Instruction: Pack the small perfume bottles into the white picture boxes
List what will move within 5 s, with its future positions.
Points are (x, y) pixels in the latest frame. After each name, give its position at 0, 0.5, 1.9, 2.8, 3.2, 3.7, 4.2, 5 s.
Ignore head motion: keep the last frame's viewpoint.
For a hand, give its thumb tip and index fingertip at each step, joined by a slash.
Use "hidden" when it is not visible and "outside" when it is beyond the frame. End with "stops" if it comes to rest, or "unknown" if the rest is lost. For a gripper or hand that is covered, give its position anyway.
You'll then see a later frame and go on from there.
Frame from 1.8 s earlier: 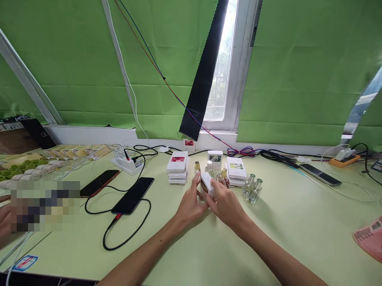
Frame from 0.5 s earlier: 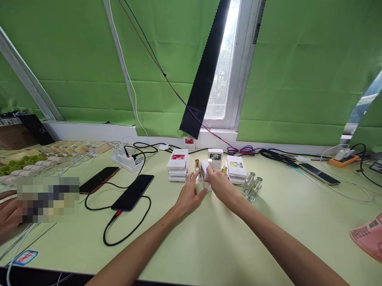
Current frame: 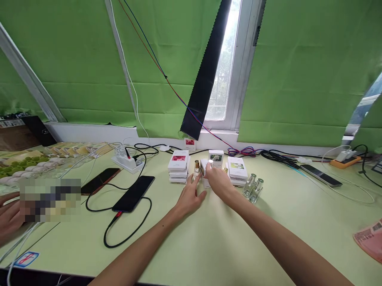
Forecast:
white box with dark yellow picture: (204, 167) (202, 163) (201, 162) (199, 159) stops
clear perfume bottle with silver cap: (208, 170) (208, 170) (208, 170) (208, 170) (208, 170) (208, 170) (208, 176) (206, 180)
left hand: (204, 192)/(201, 174) (203, 193)/(201, 172) (205, 200)/(202, 179) (207, 201)/(202, 180) stops
right hand: (208, 175)/(208, 163) (205, 171)/(203, 170) (203, 161)/(200, 159) (200, 157)/(197, 153) (202, 157)/(198, 152) (207, 158)/(206, 159) (209, 168)/(208, 170) (203, 166)/(204, 174)

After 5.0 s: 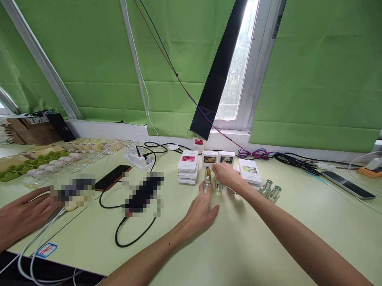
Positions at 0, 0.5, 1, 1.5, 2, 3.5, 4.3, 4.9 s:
round red-patterned perfume bottle with gold cap: (235, 185) (235, 185) (235, 185) (235, 185) (235, 185) (236, 182) (227, 182) (224, 179)
left hand: (217, 206)/(214, 183) (218, 207)/(216, 183) (218, 207)/(215, 185) (218, 206)/(216, 188) (216, 206)/(220, 189) (216, 204)/(220, 186) stops
right hand: (213, 167)/(214, 175) (211, 165)/(213, 173) (211, 165)/(212, 174) (210, 165)/(211, 176) (209, 165)/(210, 172) (235, 177)/(235, 167) (225, 186)/(227, 171) (224, 188)/(226, 174)

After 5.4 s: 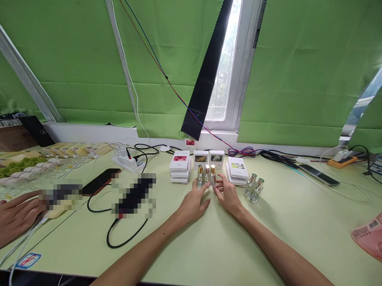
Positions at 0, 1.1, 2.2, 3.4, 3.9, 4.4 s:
right hand: (215, 187)/(216, 174) (228, 179)/(233, 171) (227, 179)/(231, 169) (220, 186)/(219, 179) (215, 190)/(212, 186) (215, 191)/(211, 187)

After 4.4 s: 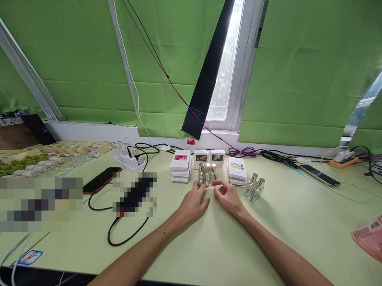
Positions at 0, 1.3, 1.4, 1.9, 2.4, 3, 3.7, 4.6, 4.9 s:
white box with red flower picture: (181, 160) (181, 159) (181, 159) (181, 160) (182, 163) (190, 174) (205, 189) (209, 190) (209, 191)
left hand: (208, 198)/(209, 189) (176, 171)/(181, 162) (176, 170)/(182, 161) (177, 168)/(181, 162) (177, 165)/(181, 160) (184, 171)/(186, 173) (199, 178)/(198, 169) (209, 182)/(207, 178) (211, 185)/(207, 178)
right hand: (216, 190)/(212, 186) (216, 191)/(211, 190) (216, 191)/(211, 190) (216, 191)/(211, 191) (215, 191)/(211, 191) (212, 185)/(210, 181) (215, 183)/(209, 180) (220, 180)/(209, 176) (220, 180)/(207, 182)

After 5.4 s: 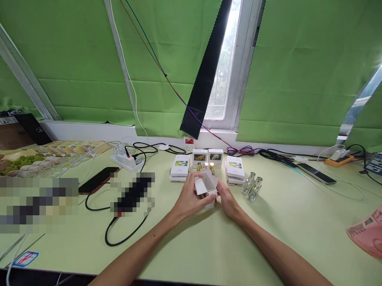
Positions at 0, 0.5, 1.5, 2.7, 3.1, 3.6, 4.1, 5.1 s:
round red-patterned perfume bottle with gold cap: (212, 168) (212, 168) (215, 172) (217, 176) (217, 176) (219, 178) (220, 177) (227, 171)
left hand: (213, 194)/(205, 179) (211, 189)/(201, 179) (207, 185)/(196, 173) (209, 189)/(201, 171) (210, 189)/(201, 170) (211, 190)/(203, 171) (210, 190)/(203, 171) (214, 197)/(209, 174)
right hand: (217, 180)/(210, 190) (215, 178)/(212, 177) (214, 178)/(218, 164) (217, 182)/(217, 163) (217, 183)/(216, 165) (219, 183)/(217, 166) (219, 181)/(218, 165) (227, 174)/(243, 161)

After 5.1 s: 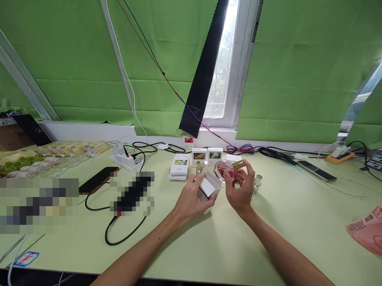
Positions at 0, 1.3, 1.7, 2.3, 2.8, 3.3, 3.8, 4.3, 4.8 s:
round red-patterned perfume bottle with gold cap: (226, 169) (221, 173) (220, 174) (225, 173) (225, 173) (227, 173) (226, 174) (225, 176) hidden
left hand: (214, 195)/(208, 172) (216, 201)/(210, 172) (217, 203)/(210, 172) (213, 193)/(202, 173) (216, 206)/(205, 185) (211, 206)/(205, 186) stops
right hand: (227, 172)/(242, 159) (222, 173)/(231, 158) (220, 173)/(228, 160) (223, 172)/(230, 162) (223, 172)/(231, 163) (223, 176)/(231, 165) (221, 178)/(230, 170) (220, 181)/(228, 173) (219, 181)/(225, 178)

